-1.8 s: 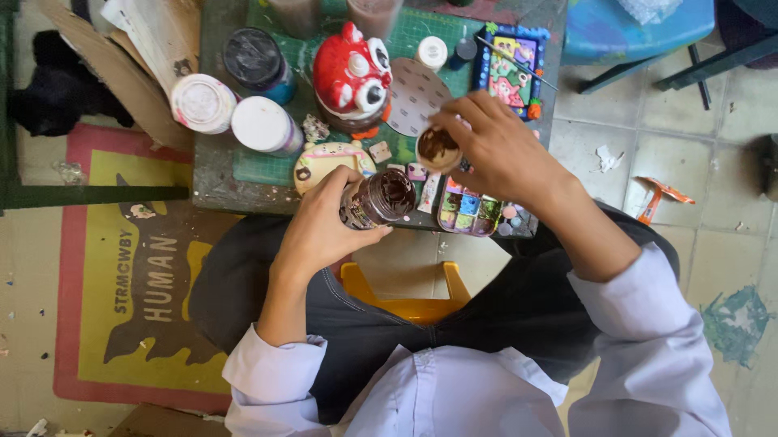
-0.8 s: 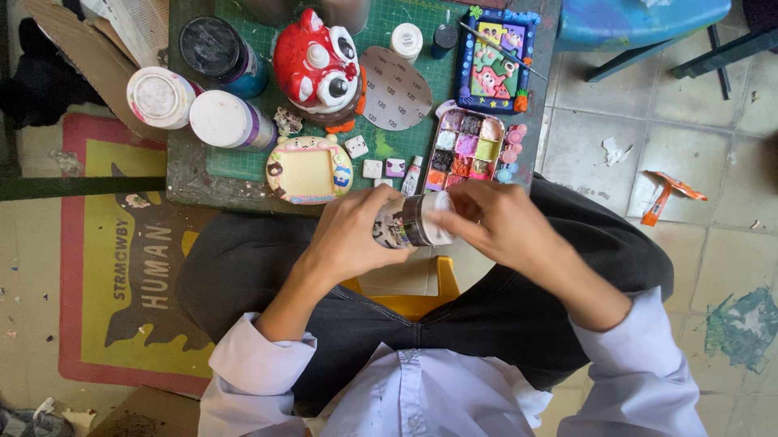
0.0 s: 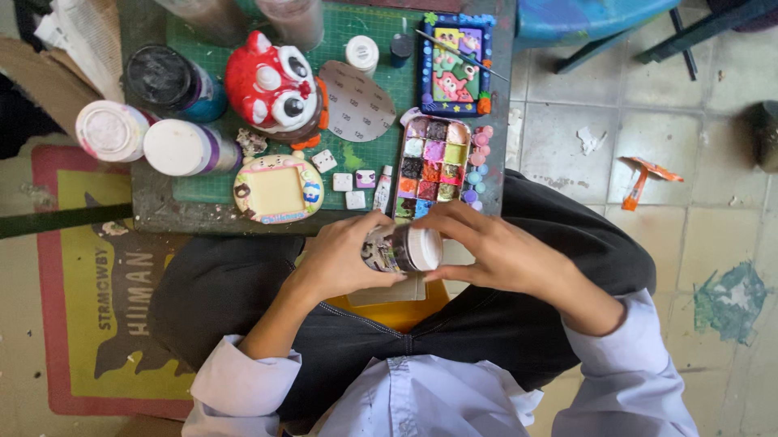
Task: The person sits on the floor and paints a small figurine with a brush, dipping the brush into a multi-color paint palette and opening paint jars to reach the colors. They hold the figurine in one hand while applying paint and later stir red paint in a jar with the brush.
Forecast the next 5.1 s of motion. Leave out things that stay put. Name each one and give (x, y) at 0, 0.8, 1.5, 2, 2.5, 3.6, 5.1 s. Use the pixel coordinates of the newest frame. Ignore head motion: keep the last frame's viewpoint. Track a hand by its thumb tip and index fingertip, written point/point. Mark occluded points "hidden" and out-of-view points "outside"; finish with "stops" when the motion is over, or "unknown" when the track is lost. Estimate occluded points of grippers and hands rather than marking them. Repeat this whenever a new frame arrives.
brown paint jar: (389, 249) (381, 215) (372, 188) (348, 118) (346, 109) stops
white lid of brown paint jar: (423, 248) (400, 214) (389, 189) (349, 104) stops
white lid of red paint jar: hidden hidden hidden hidden hidden outside (303, 297)
left hand: (399, 278)/(390, 228) (376, 243)/(364, 190) (370, 214)/(349, 164) (329, 178)/(317, 157) (256, 168)/(252, 162) outside (312, 326)/(288, 291)
right hand: (432, 286)/(424, 228) (401, 256)/(402, 184) (377, 212)/(396, 156) (318, 135)/(365, 88) (288, 162)/(288, 153) (73, 191)/(42, 142) (339, 323)/(332, 277)

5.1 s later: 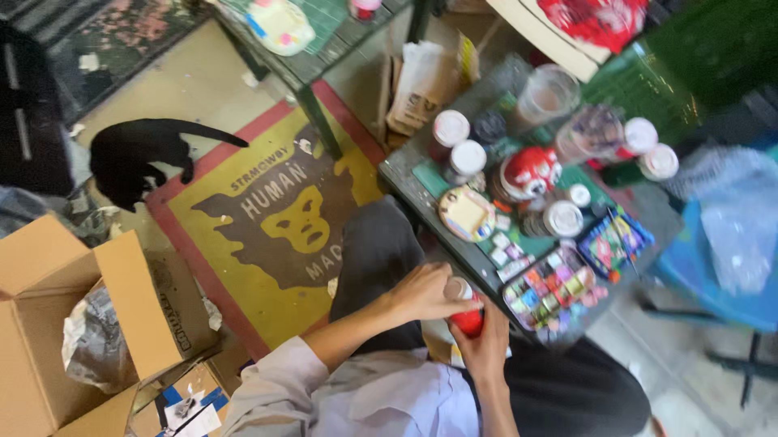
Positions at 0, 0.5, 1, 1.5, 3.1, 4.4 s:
red paint jar: (466, 316) (491, 321) (535, 300) (524, 297) hidden (467, 124)
white lid of red paint jar: (458, 290) (464, 313) (437, 216) (431, 189) hidden (439, 187)
crumpled white tissue: hidden hidden hidden hidden (561, 17) (434, 137)
left hand: (472, 307)/(455, 280) (483, 288)/(459, 325) (445, 216)/(438, 206) (438, 186)/(415, 164) (542, 38)/(549, 23) (439, 131)/(439, 106)
right hand: (450, 324)/(479, 295) (484, 337)/(506, 307) (508, 301)/(551, 287) (493, 303)/(531, 286) unknown

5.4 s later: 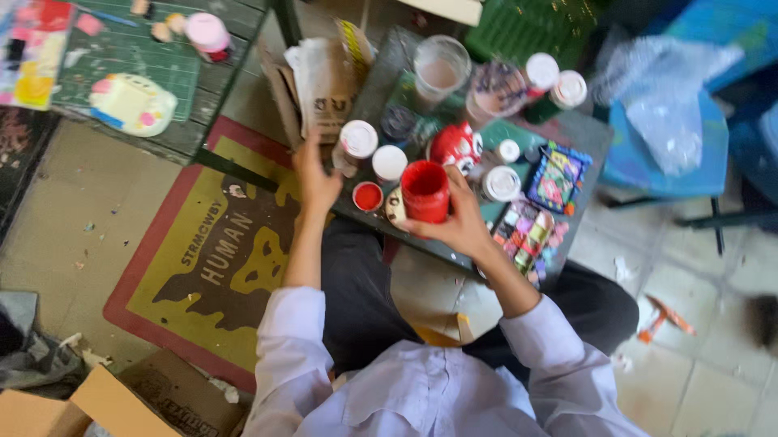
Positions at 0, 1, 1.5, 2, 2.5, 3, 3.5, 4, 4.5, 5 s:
red paint jar: (425, 193) (449, 285) (451, 286) (463, 292) (479, 307) (481, 312) (477, 309) stops
thin blue paintbrush: (566, 171) (566, 171) (564, 172) (617, 272) (540, 320) (531, 317) (531, 313) (538, 313) (521, 312) (523, 316)
left hand: (340, 165)/(319, 125) (458, 297)/(456, 260) (460, 297)/(456, 260) (470, 308)/(469, 266) (480, 316)/(486, 277) (480, 324)/(487, 281) (481, 318)/(485, 278) stops
right hand: (405, 226)/(417, 178) (582, 208)/(596, 200) (586, 188)/(585, 189) (652, 281)/(651, 286) (542, 342)/(553, 335) (526, 332)/(537, 321) (530, 320)/(534, 315) (548, 326)/(553, 323) (518, 317)/(523, 311) (528, 324)/(533, 320)

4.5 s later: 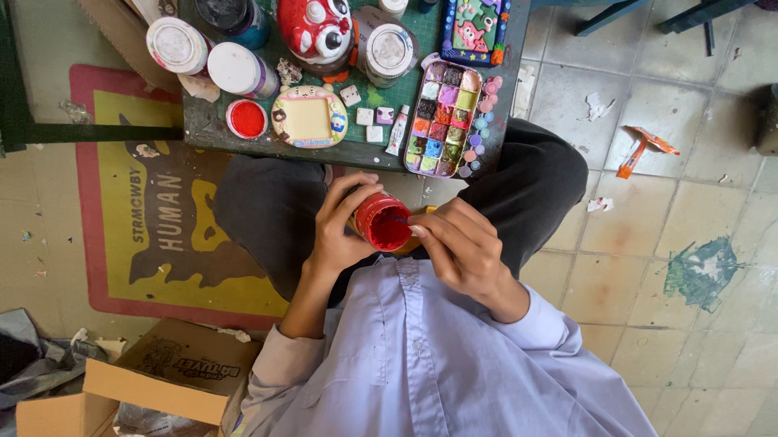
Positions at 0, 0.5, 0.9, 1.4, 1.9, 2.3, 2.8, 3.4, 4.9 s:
red paint jar: (382, 221) (378, 220) (382, 220) (379, 219) (373, 216) (365, 206) (359, 209) stops
thin blue paintbrush: (405, 222) (404, 227) (403, 220) (400, 220) (424, 218) (487, 173) (479, 127) (466, 147) (467, 148)
left hand: (393, 228)/(378, 184) (391, 225)/(374, 183) (395, 225)/(377, 183) (393, 225)/(375, 183) (389, 221)/(368, 180) (382, 219)/(356, 177) (373, 223)/(352, 184) stops
right hand: (413, 225)/(415, 218) (425, 230)/(426, 225) (411, 226)/(416, 220) (411, 221)/(411, 215) (486, 208)/(479, 212) (559, 171)/(544, 169) (516, 137)/(510, 130) (504, 155)/(496, 153) (503, 150)/(493, 148)

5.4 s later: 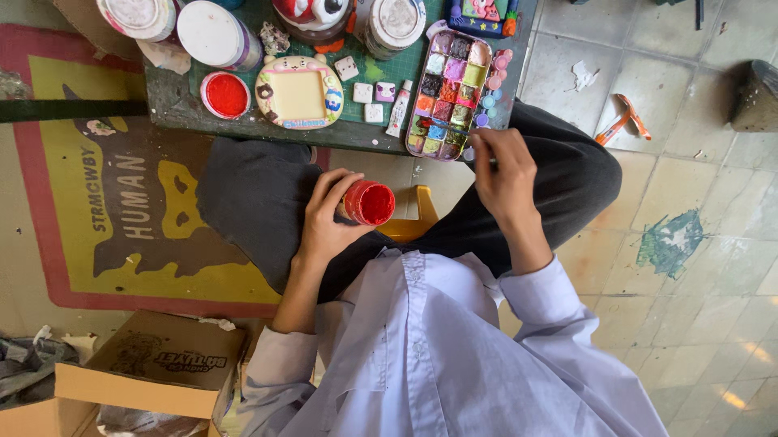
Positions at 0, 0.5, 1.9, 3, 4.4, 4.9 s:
thin blue paintbrush: (462, 135) (448, 137) (437, 136) (445, 131) (454, 152) (458, 144)
right hand: (477, 138)/(478, 133) (461, 139)/(468, 134) (450, 141)/(454, 135) (455, 143)/(456, 136) (462, 163)/(472, 163) (473, 159)/(479, 153)

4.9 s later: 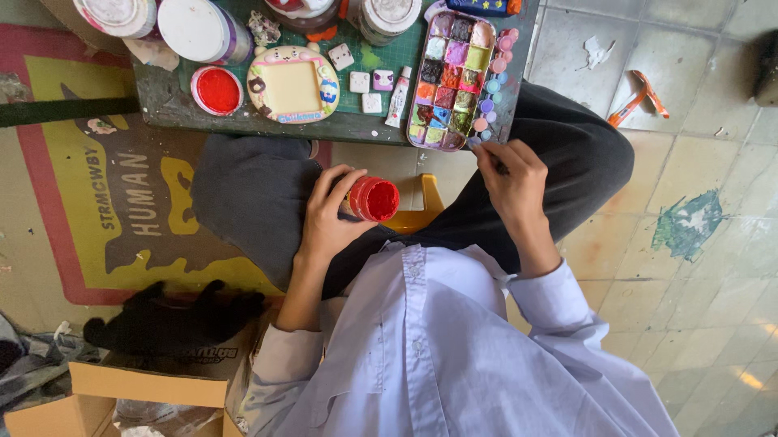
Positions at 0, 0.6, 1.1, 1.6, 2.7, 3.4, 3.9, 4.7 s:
red paint jar: (372, 199) (388, 145) (385, 100) (387, 99) (393, 102) (396, 105) stops
thin blue paintbrush: (459, 134) (440, 109) (438, 105) (438, 115) (435, 120) (442, 109) (437, 118) hidden
left hand: (379, 215)/(361, 172) (401, 173)/(386, 112) (409, 138)/(390, 66) (408, 129)/(388, 69) (409, 132)/(390, 72) (406, 139)/(395, 71) (411, 136)/(402, 67) (413, 136)/(404, 67)
right hand: (476, 149)/(482, 143) (449, 116)/(455, 106) (448, 121)/(453, 111) (447, 128)/(451, 117) stops

